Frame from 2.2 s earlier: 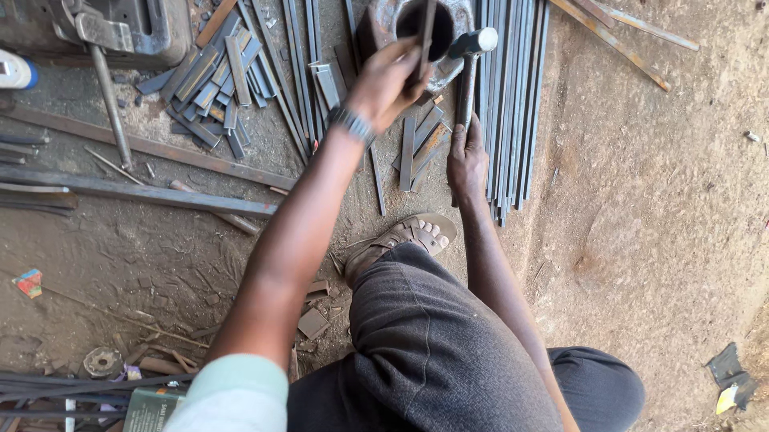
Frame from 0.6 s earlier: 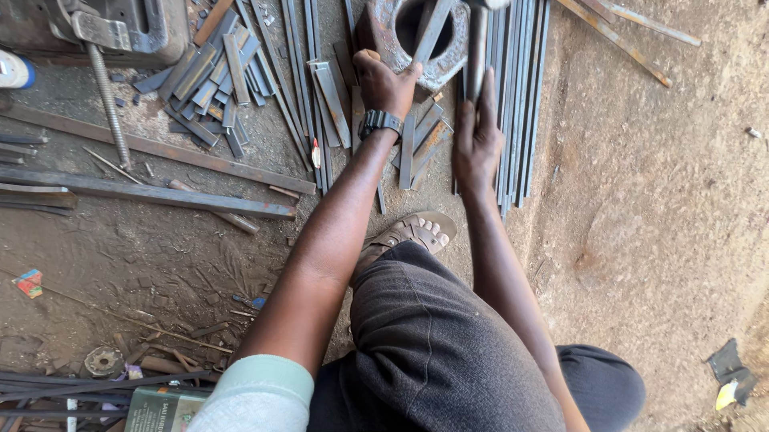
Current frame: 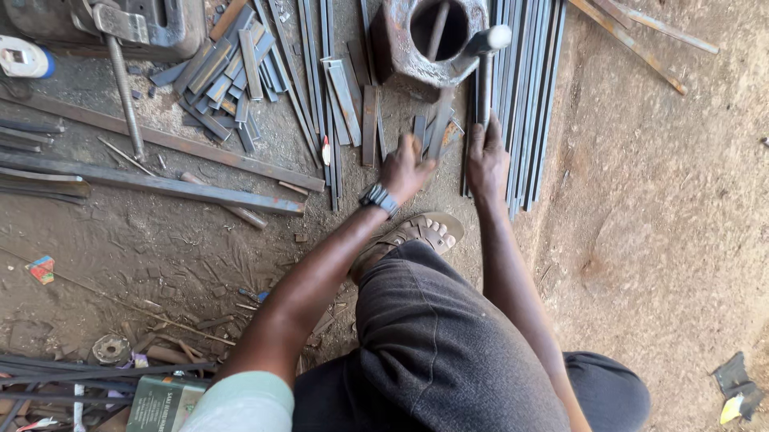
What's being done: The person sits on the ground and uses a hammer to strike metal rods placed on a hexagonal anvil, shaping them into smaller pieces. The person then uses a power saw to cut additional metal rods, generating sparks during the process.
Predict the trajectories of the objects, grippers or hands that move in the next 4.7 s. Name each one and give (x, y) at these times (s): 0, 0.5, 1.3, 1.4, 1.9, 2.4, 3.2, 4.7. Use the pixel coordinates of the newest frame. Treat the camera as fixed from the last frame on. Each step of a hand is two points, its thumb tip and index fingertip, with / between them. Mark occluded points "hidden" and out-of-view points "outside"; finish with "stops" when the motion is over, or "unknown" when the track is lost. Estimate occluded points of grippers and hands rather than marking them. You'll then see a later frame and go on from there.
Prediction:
metal-handled hammer: (485, 79) (484, 78) (486, 79) (484, 80) (482, 81) (490, 64) (500, 33) (678, 174)
blue-grey flat metal strip: (440, 122) (443, 172) stops
rust-spotted grey flat metal strip: (368, 125) (362, 113) (459, 5) (458, 5) (433, 31) (436, 31) (436, 33) (449, 28)
left hand: (433, 148)/(417, 142) (366, 139)/(362, 138) (449, 10)/(460, 15) (447, 5)/(460, 10) (423, 54)/(428, 68) (428, 51)/(414, 85) (425, 66)/(424, 84) (434, 57)/(425, 65)
right hand: (479, 126)/(493, 108) (477, 127)/(487, 112) (475, 125)/(486, 112) (474, 128)/(484, 114) (472, 133)/(482, 121) (477, 120)/(504, 86) (488, 88)/(505, 63) (563, 169)/(608, 130)

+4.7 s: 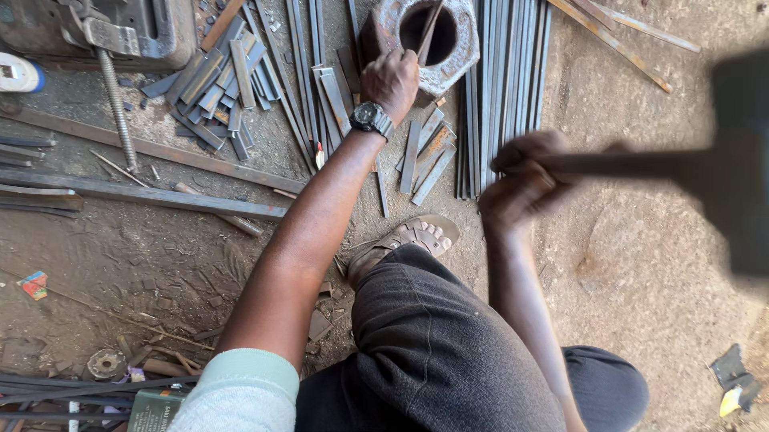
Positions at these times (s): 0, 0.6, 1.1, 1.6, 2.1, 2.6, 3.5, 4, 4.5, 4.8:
metal-handled hammer: (649, 166) (470, 90) (469, 91) (470, 98) (474, 100) (469, 100) stops
rust-spotted grey flat metal strip: (429, 32) (431, 24) (434, 10) (435, 3) (435, 57) (397, 147) (397, 147) (397, 147) (397, 147) hidden
grey flat metal strip: (335, 102) (335, 102) (335, 102) (335, 102) (335, 102) (329, 101) (431, 21) (442, 10) (441, 10) (428, 55)
left hand: (416, 61)/(408, 70) (428, 32)/(427, 52) (413, 1)/(434, 28) (427, 2)/(437, 16) (434, 97)/(434, 121) (353, 129)/(336, 141) (424, 19)/(441, 20) outside (422, 1)/(435, 5) (429, 84)/(434, 88)
right hand: (541, 166)/(581, 126) (467, 142)/(483, 120) (463, 141)/(481, 121) (461, 146)/(480, 126) (468, 145)/(484, 127) (463, 146)/(478, 127) stops

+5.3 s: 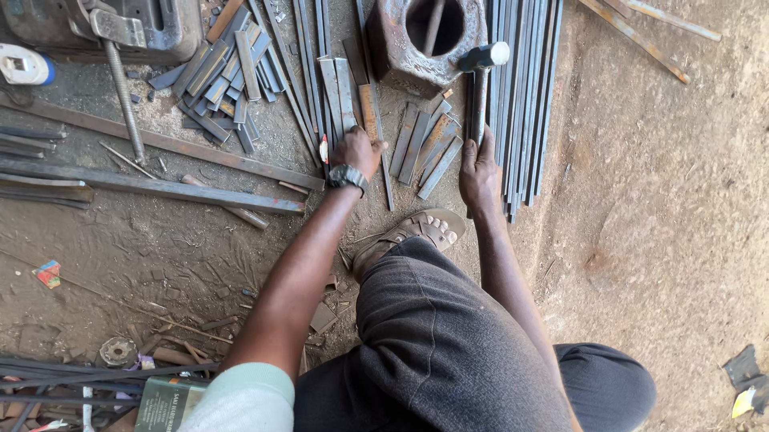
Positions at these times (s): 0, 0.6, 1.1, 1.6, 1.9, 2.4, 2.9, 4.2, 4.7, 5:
orange rusty flat metal strip: (368, 114) (406, 99) (454, 3) (454, 3) (458, 1) (449, 3) (436, 122) (420, 158) stops
brown flat metal strip: hidden hidden hidden hidden hidden hidden hidden (449, 15) (455, 0) outside
left hand: (381, 143)/(366, 149) (392, 117)/(389, 119) outside/(455, 1) outside outside outside/(455, 2) (429, 153)/(430, 157) (440, 19)/(451, 27) outside (440, 1)/outside

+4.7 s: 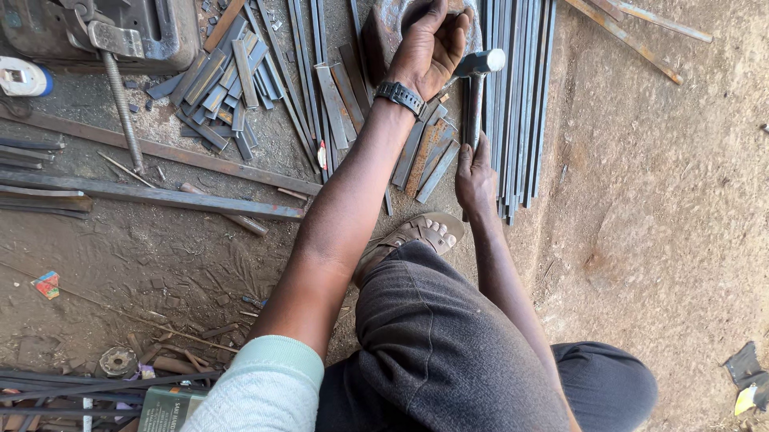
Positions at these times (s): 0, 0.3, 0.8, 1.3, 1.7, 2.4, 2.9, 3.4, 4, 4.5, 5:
metal-handled hammer: (476, 100) (478, 101) (477, 101) (478, 102) (480, 102) (479, 101) (478, 102) (479, 102) (489, 59) (487, 68) (474, 90)
brown flat metal strip: (454, 6) (450, 4) (446, 18) (425, 162) stops
light grey flat metal strip: (330, 106) (330, 106) (330, 106) (330, 106) (328, 97) (455, 11) (453, 8) (435, 31) (429, 35) (425, 56) (411, 151)
rust-streaked flat metal strip: (346, 94) (346, 94) (346, 94) (346, 94) (346, 94) (346, 94) (346, 94) (346, 94) (346, 94) (346, 94) (330, 97)
left hand: (442, 5)/(457, 4) (439, 7)/(449, 2) (444, 29)/(452, 33) (397, 159)/(379, 151) (347, 127)/(331, 119) (448, 13)/(458, 17) (445, 5)/outside (426, 52)/(439, 58) (422, 56)/(416, 94) (418, 89)/(421, 109) (371, 128)/(360, 132)
right hand: (467, 146)/(478, 129) (467, 148)/(477, 131) (467, 149)/(478, 132) (469, 148)/(479, 130) (470, 145)/(485, 127) (470, 147)/(479, 131) (469, 148)/(480, 133) (471, 149)/(480, 133) (479, 116)/(509, 78) (481, 126)/(493, 108) (463, 140)/(470, 127)

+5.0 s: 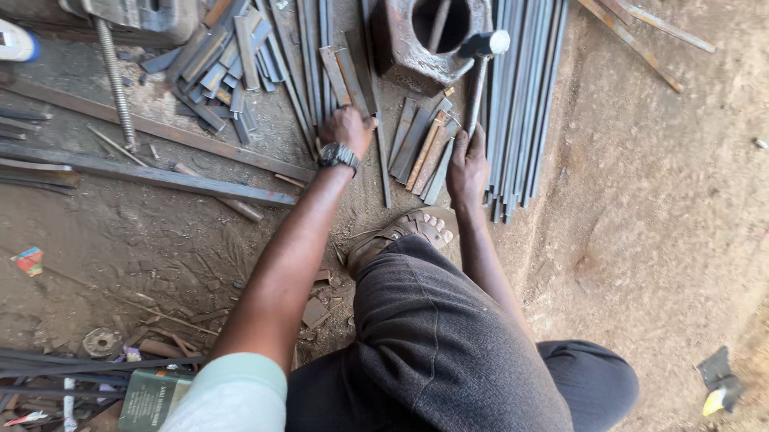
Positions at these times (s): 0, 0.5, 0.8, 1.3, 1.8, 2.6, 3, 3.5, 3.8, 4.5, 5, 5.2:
metal-handled hammer: (478, 84) (480, 85) (484, 86) (479, 85) (478, 84) (476, 82) (483, 81) (483, 84) (480, 84) (480, 83) (492, 61) (467, 41)
rust-streaked flat metal strip: (335, 82) (354, 68) (460, 12) outside outside (426, 149) stops
dark rusty flat metal strip: (359, 68) (359, 68) (359, 68) (359, 68) (359, 68) (359, 68) (362, 63) (466, 8) (465, 11) (459, 17) (445, 20) (430, 28)
left hand: (372, 119)/(361, 123) (357, 103)/(363, 111) (438, 26)/(455, 24) outside outside (398, 141)/(375, 144) (370, 97)/(367, 104) (451, 11)/(466, 16) outside/(462, 14) (453, 24)/(449, 53) (431, 59)/(403, 80) (420, 61)/(399, 87)
right hand: (465, 134)/(472, 121) (469, 135)/(478, 123) (473, 136)/(479, 125) (468, 135)/(475, 126) (465, 134)/(473, 123) (467, 134)/(474, 124) (472, 134)/(478, 123) (471, 134)/(476, 124) (468, 134)/(475, 123) (468, 135)/(475, 125) (475, 129)/(503, 101) (454, 114)/(480, 80)

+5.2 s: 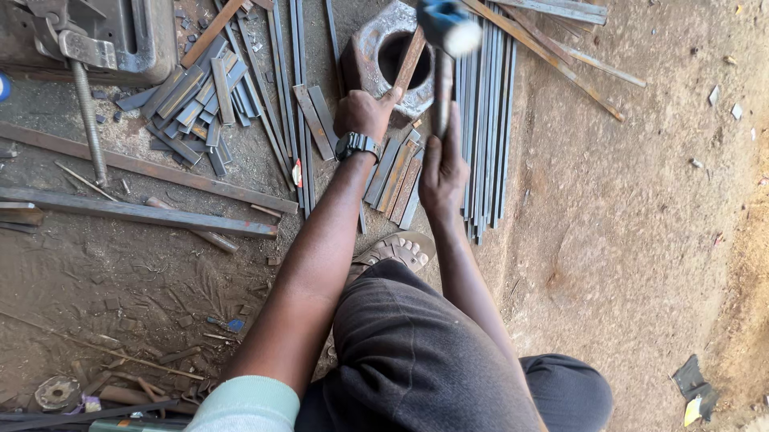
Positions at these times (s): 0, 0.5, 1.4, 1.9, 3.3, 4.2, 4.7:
metal-handled hammer: (443, 72) (465, 101) (456, 107) (453, 105) (462, 84) (462, 113) (458, 112)
dark rusty flat metal strip: (408, 60) (410, 87) (411, 177) stops
grey and rust flat metal strip: (312, 121) (312, 121) (337, 102) (428, 43) (417, 58) (422, 47) (386, 49)
left hand: (398, 89)/(379, 113) (412, 125)/(405, 140) (339, 123)/(337, 134) (427, 39)/(437, 44) (407, 77)/(364, 77) (413, 76)/(404, 83) (370, 68)/(366, 91)
right hand: (434, 139)/(456, 108) (461, 150)/(469, 138) (450, 154)/(449, 150) (449, 155)/(454, 149) (449, 143)/(461, 110) (450, 159)/(446, 172) (452, 164)/(459, 152)

